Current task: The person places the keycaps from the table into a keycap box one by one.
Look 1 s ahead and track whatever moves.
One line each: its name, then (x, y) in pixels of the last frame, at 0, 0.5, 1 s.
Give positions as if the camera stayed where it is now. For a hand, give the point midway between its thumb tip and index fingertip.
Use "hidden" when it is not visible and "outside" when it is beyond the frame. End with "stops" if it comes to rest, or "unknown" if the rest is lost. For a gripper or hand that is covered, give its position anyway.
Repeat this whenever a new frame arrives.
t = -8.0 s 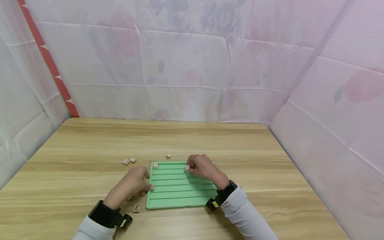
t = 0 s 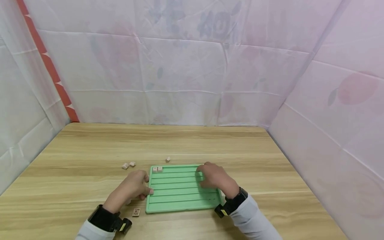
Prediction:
right hand: (205, 181) (215, 183) (222, 183)

